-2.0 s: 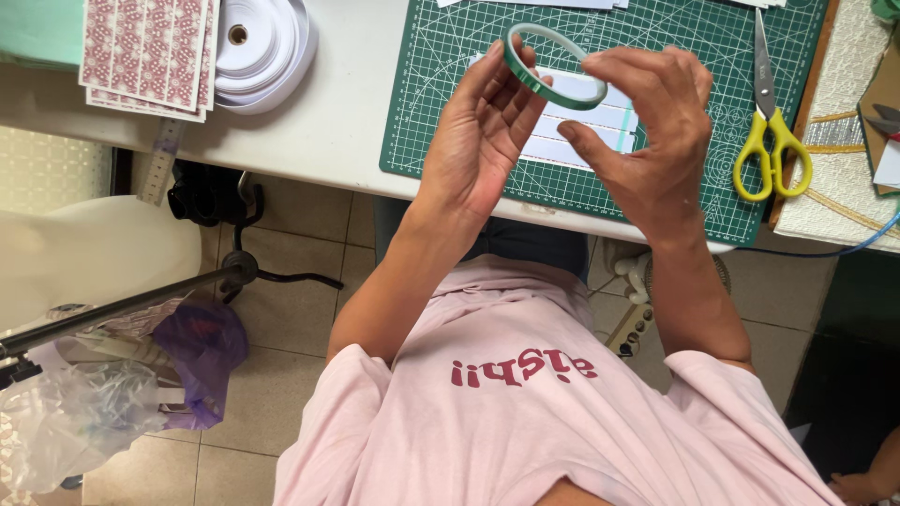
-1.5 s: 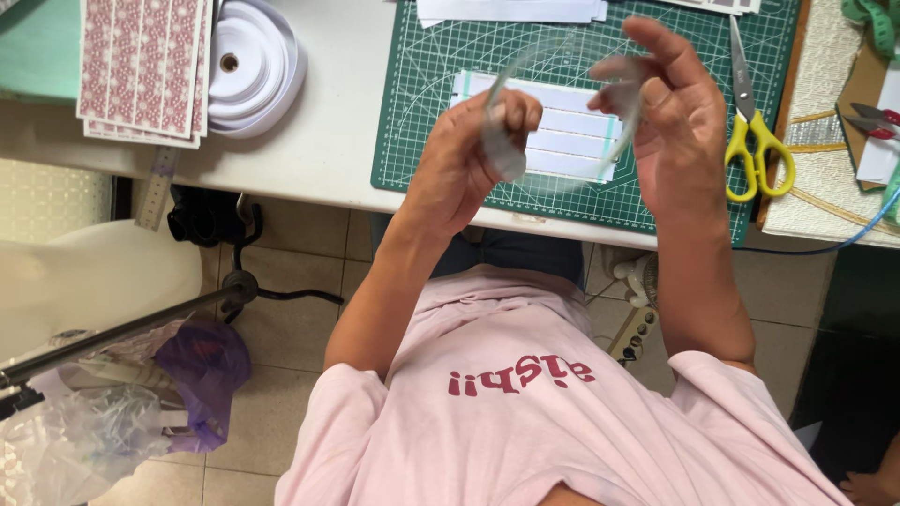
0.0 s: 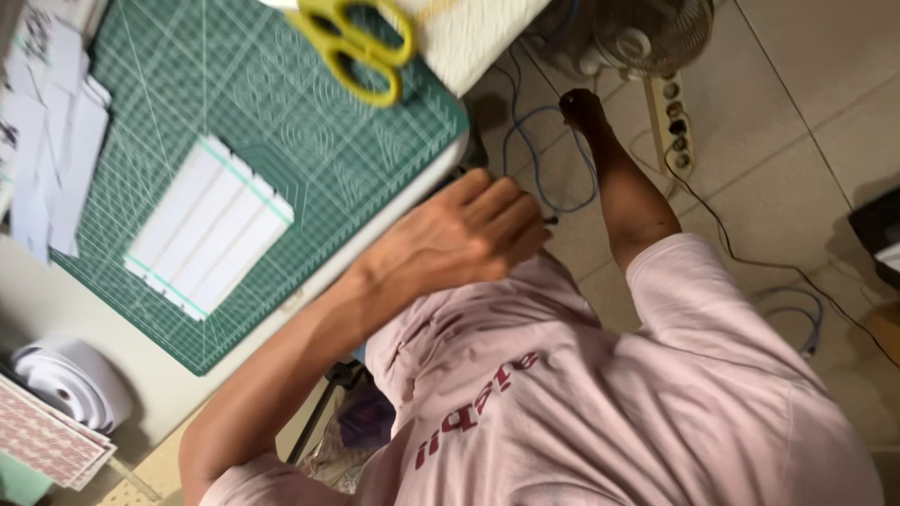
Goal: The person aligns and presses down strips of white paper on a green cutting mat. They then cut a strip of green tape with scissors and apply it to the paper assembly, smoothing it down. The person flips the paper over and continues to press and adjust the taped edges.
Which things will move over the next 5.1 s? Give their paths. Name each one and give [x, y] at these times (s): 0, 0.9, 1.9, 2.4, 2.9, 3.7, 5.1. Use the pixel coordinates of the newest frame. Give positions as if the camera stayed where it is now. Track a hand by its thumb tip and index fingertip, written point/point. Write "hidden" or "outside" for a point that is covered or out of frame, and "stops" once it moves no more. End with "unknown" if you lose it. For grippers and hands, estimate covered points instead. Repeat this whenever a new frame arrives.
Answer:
green tape roll: hidden hidden hidden [582, 233] [469, 7] outside outside
left hand: [503, 218]/[525, 214] [611, 304]/[663, 294] [620, 349]/[699, 287] [705, 176]/[773, 119] outside [385, 39]/outside outside
right hand: [551, 91]/[552, 92] [523, 102]/[522, 101] [515, 202]/[513, 195] [577, 236]/[578, 224] [493, 89]/[544, 89] [426, 82]/[438, 70] outside

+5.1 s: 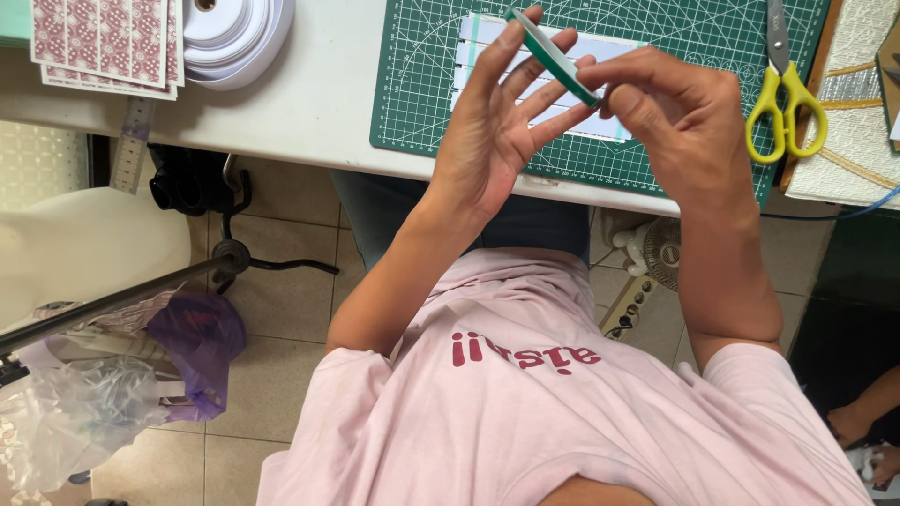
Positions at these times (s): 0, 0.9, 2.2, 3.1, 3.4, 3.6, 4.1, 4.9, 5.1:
green tape roll: [554, 58] [542, 59] [513, 183] [536, 269] [522, 262] [522, 264] [516, 252] [530, 255] [525, 257]
strip of translucent green tape: hidden hidden hidden hidden [557, 227] [555, 204] [540, 194] stops
left hand: [503, 48]/[540, 10] [473, 56]/[525, 47] [490, 186]/[484, 139] [555, 311]/[551, 218] [543, 295]/[538, 219] [536, 303]/[537, 220] [540, 266]/[536, 224] [549, 267]/[533, 229] [551, 270]/[530, 229]
right hand: [613, 101]/[594, 79] [574, 95]/[589, 46] [559, 227]/[559, 215] [561, 240]/[567, 236] [570, 218]/[581, 210] [566, 187]/[580, 179] [551, 158]/[566, 148] [551, 155]/[556, 150] [548, 148]/[567, 134]

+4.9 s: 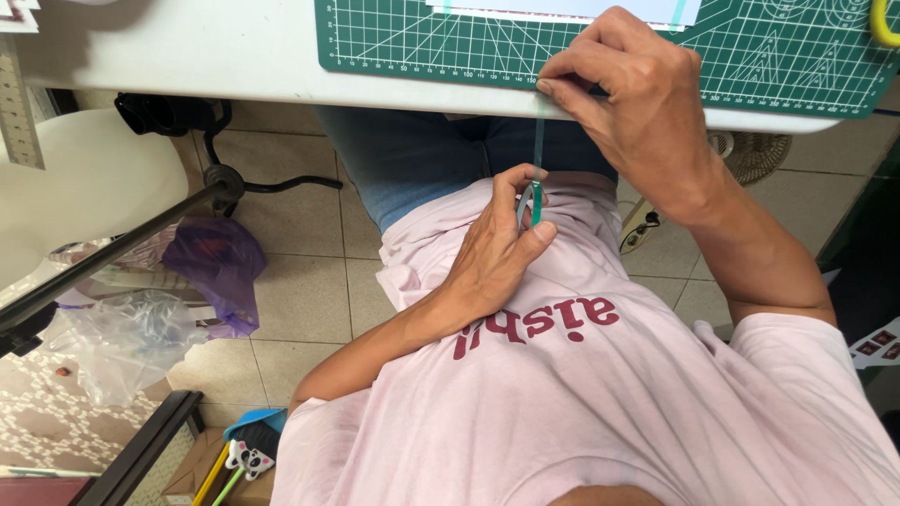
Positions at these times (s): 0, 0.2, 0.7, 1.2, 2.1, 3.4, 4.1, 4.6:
green tape roll: [530, 209] [525, 211] [519, 219] [529, 210] [534, 222] [486, 199] [486, 201] [488, 207]
yellow-handled scissors: [886, 20] [886, 20] hidden hidden [801, 136] [518, 153] [489, 147] [485, 128]
strip of translucent green tape: [540, 135] [538, 131] [524, 135] [552, 126] [580, 129] [509, 113] [515, 107] [507, 145]
left hand: [550, 226]/[535, 176] [554, 228]/[531, 175] [549, 241]/[520, 181] [551, 223]/[537, 176] [552, 260]/[550, 176] [499, 210]/[500, 165] [496, 221]/[497, 161] [509, 222]/[503, 166]
right hand: [550, 84]/[556, 78] [545, 76]/[569, 54] [794, 3]/outside [821, 108]/[845, 82] [764, 229]/[749, 125] [577, 152]/[553, 88] [562, 139]/[526, 83] [556, 140]/[529, 65]

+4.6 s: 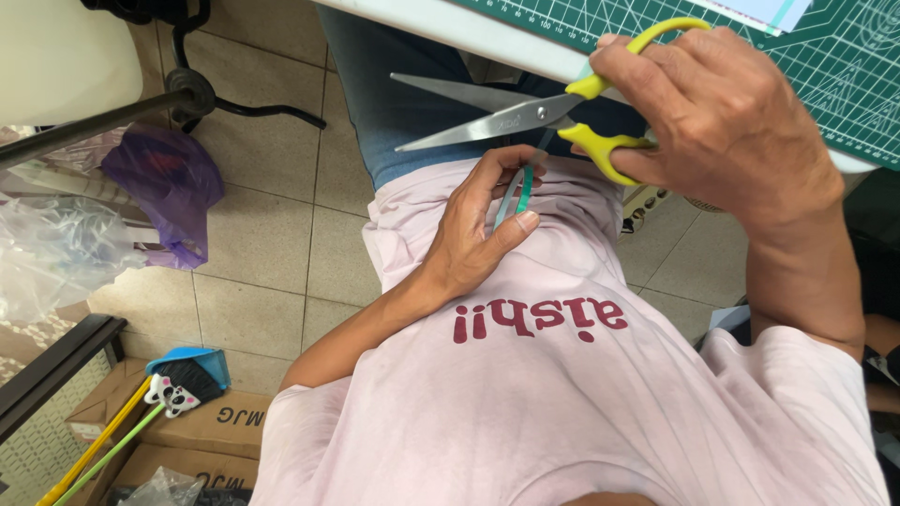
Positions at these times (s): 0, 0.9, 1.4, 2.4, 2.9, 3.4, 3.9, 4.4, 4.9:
green tape roll: [515, 197] [509, 221] [507, 217] [509, 216] [512, 226] stops
yellow-handled scissors: [553, 110] [559, 98] [690, 212] [630, 231] [631, 232] [629, 235] stops
strip of translucent green tape: [548, 136] [547, 142] [570, 106] [575, 111] [580, 111] [586, 108] stops
left hand: [535, 216]/[536, 158] [532, 237]/[535, 189] [539, 233]/[540, 186] [540, 238]/[533, 155] [542, 242]/[543, 157] [545, 250]/[554, 167] [546, 254]/[556, 164] stops
right hand: [601, 142]/[603, 55] [605, 130]/[610, 49] [721, 286]/[691, 218] [654, 301]/[626, 237] [654, 299]/[625, 237] [654, 300]/[623, 239] [656, 300]/[621, 242] [652, 299]/[622, 243] [649, 296]/[622, 242]

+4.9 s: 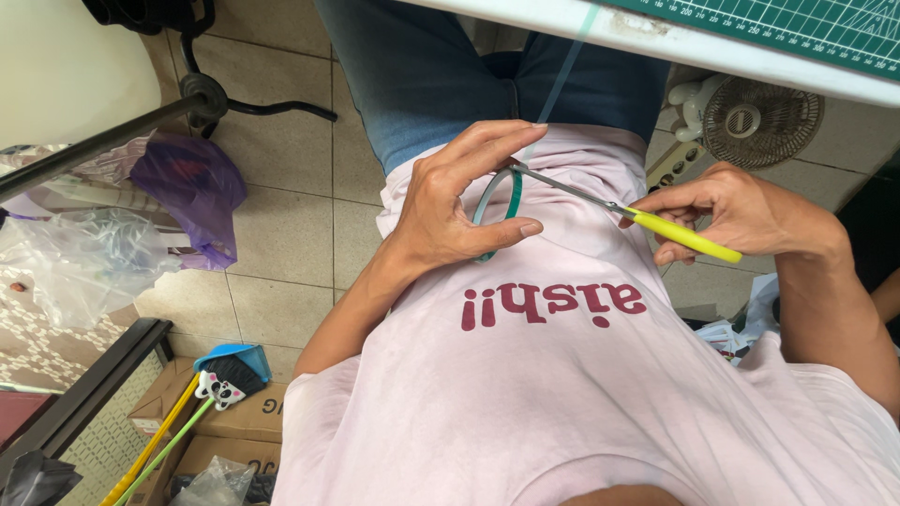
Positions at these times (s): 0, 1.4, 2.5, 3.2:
green tape roll: [496, 208] [512, 168] [511, 131] outside
yellow-handled scissors: [622, 211] outside outside outside
strip of translucent green tape: [564, 73] [624, 15] [684, 2] hidden
left hand: [534, 234]/[540, 135] [519, 248]/[582, 66] [542, 194]/[585, 50] outside
right hand: [652, 270]/[622, 216] outside outside outside

